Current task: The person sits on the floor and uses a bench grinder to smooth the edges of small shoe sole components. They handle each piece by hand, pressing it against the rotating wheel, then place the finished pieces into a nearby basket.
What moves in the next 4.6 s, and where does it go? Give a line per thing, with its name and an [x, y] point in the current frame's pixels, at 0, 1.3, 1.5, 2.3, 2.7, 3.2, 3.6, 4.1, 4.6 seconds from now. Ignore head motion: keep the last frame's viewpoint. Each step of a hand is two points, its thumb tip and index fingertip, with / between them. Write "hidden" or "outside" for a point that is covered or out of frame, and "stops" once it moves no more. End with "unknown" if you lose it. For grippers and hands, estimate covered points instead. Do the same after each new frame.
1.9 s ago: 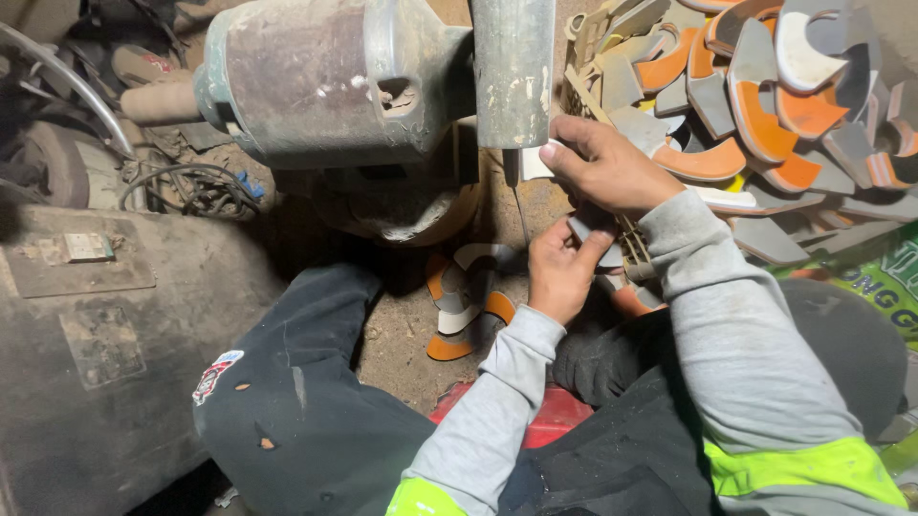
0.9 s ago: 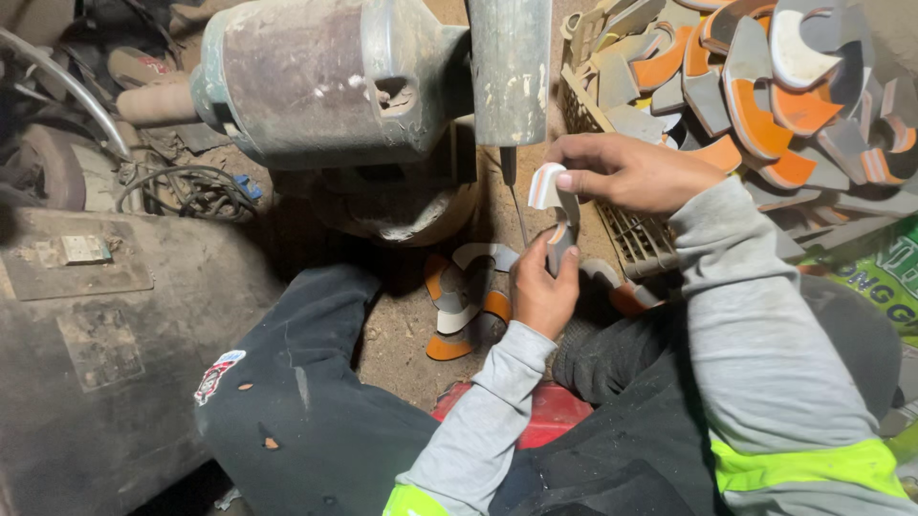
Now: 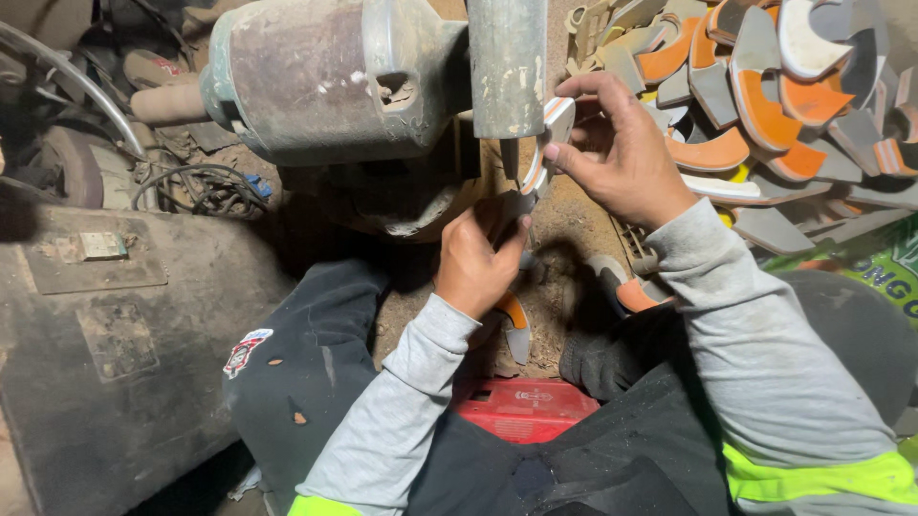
grey and white curved sole piece: [536, 175] [523, 188] [516, 196] [534, 184] [535, 176] [529, 180] [520, 191] [508, 202] [504, 219]
left hand: [524, 222]/[516, 208] [494, 227]/[485, 228] [482, 228]/[484, 223] [506, 244]/[510, 213] [518, 225]/[515, 207] [516, 222]/[516, 203] [495, 230]/[492, 223] [471, 231]/[469, 237] [472, 247]/[475, 242]
right hand: [547, 153]/[561, 93] [534, 161]/[549, 112] [533, 169]/[549, 122] [556, 169]/[573, 121] [542, 155]/[560, 90] [541, 150]/[557, 88] [537, 163]/[555, 110] [528, 183]/[550, 142] [529, 218]/[540, 189]

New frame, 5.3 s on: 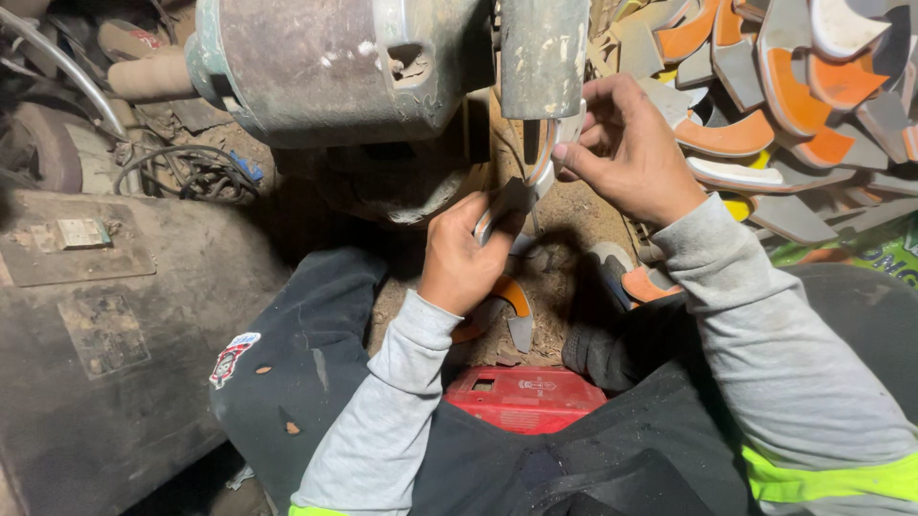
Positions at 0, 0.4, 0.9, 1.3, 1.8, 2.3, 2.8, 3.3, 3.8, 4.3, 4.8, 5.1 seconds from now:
grey and white curved sole piece: [538, 178] [525, 185] [511, 206] [533, 188] [534, 170] [516, 186] [496, 209] [540, 175] [541, 173] [526, 187] [484, 208] [525, 187]
left hand: [510, 221]/[505, 215] [495, 219]/[498, 203] [480, 235]/[480, 226] [485, 195]/[490, 191] [494, 181]/[498, 169] [471, 185]/[474, 180] [461, 197]/[452, 183] [495, 190]/[505, 180] [500, 190]/[513, 176] [482, 193]/[495, 181] [440, 191]/[445, 180] [480, 186]/[484, 171]
right hand: [561, 151]/[579, 105] [546, 157]/[568, 112] [540, 186]/[560, 154] [581, 149]/[585, 146] [576, 114]/[586, 111] [555, 144]/[579, 151] [551, 207]/[548, 202] [584, 117]/[588, 122] [575, 103]/[582, 99] [562, 133]/[560, 126] [545, 218]/[549, 222] [580, 153]/[584, 165]

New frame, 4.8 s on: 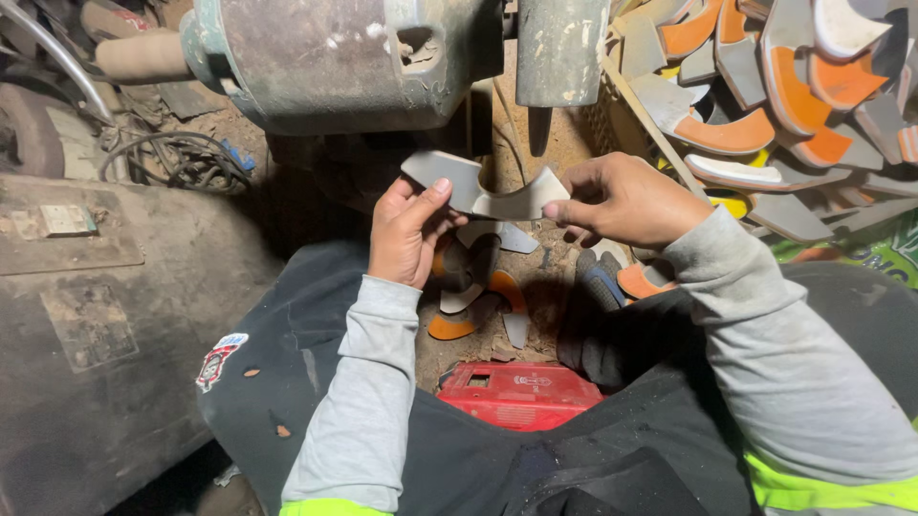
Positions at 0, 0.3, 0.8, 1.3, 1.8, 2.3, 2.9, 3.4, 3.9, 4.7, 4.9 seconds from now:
grey and white curved sole piece: [485, 202] [527, 181] [541, 169] [516, 184] [482, 203] [535, 171] [537, 168] [501, 198] [515, 184] [521, 172] [505, 188]
left hand: [440, 184]/[445, 172] [481, 179]/[485, 165] [499, 182]/[519, 179] [475, 188]/[492, 190] [438, 181]/[449, 182] [491, 183]/[511, 176] [495, 176]/[518, 179] [461, 192]/[475, 193] [486, 195]/[490, 181] [487, 184]/[502, 182] [473, 193]/[487, 200]
right hand: [546, 213]/[550, 217] [584, 148]/[586, 160] [594, 99]/[601, 108] [566, 139]/[580, 148] [541, 206]/[545, 208] [591, 127]/[602, 128] [583, 109]/[594, 112] [555, 174]/[575, 180] [583, 167]/[587, 159] [576, 130]/[583, 123] [562, 159]/[575, 157]

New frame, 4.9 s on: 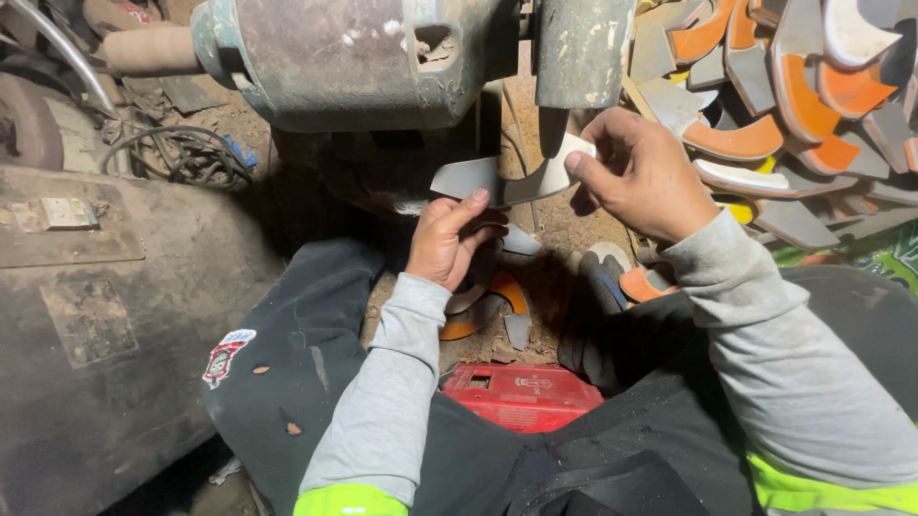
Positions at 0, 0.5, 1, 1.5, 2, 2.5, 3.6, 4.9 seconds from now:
grey and white curved sole piece: [512, 189] [517, 188] [547, 172] [550, 169] [540, 171] [516, 191] [550, 165] [514, 215]
left hand: [479, 194]/[493, 202] [490, 204]/[495, 181] [511, 188]/[533, 180] [524, 185]/[548, 178] [505, 184]/[531, 181] [485, 195]/[504, 198] [529, 173]/[547, 166] [494, 220]/[498, 193]
right hand: [571, 162]/[583, 160] [583, 189]/[586, 175] [615, 106]/[621, 113] [620, 89]/[623, 101] [596, 110]/[601, 112] [574, 153]/[589, 157] [621, 104]/[632, 101] [564, 251]/[572, 224]

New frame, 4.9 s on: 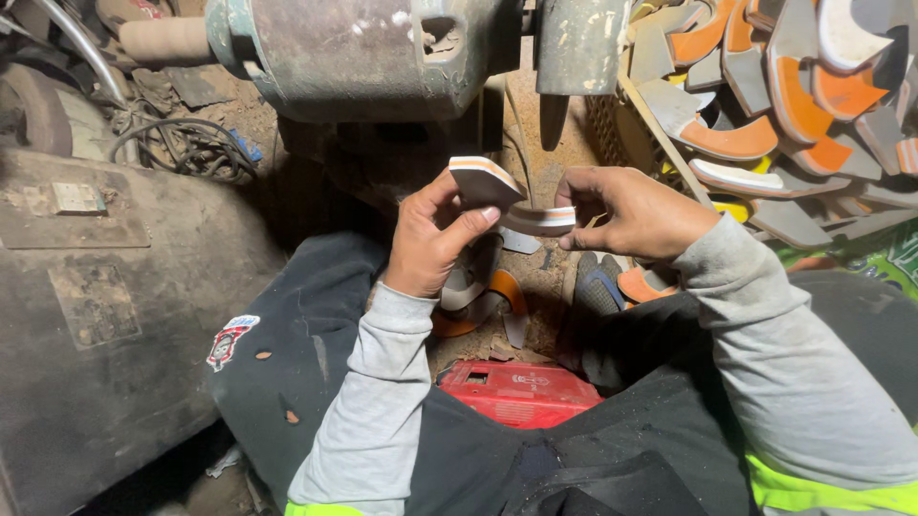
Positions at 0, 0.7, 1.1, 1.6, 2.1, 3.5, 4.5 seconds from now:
grey and white curved sole piece: [514, 209] [547, 164] [524, 173] [505, 195] [546, 167] [515, 197] [807, 81]
left hand: [494, 213]/[499, 187] [517, 175]/[533, 167] [490, 184]/[499, 188] [482, 214]/[487, 188] [520, 185]/[530, 168] [503, 223]/[501, 191] [516, 296]/[509, 279]
right hand: [562, 246]/[571, 220] [611, 106]/[624, 98] [585, 133]/[598, 130] [570, 209]/[568, 189] [607, 125]/[618, 106] [581, 195]/[579, 167] [855, 72]/[835, 69]

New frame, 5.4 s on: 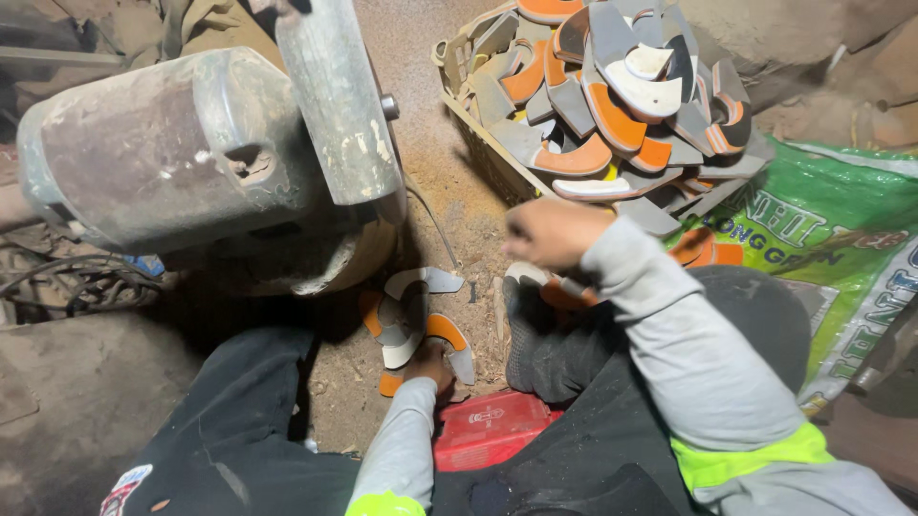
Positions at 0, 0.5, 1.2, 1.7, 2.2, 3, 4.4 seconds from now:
grey and white curved sole piece: [400, 337] [395, 323] [474, 254] [464, 267] [486, 251] [461, 212] [460, 219]
left hand: [451, 364]/[443, 338] [416, 343]/[404, 323] [486, 300]/[462, 269] [443, 288]/[440, 275] [453, 274]/[451, 260] [519, 246]/[532, 239] [514, 250]/[524, 244]
right hand: [505, 247]/[518, 236] [466, 276]/[481, 260] [475, 217]/[490, 200] [483, 219]/[474, 156] [483, 210]/[469, 208] [437, 171]/[431, 161] [436, 177]/[442, 182]

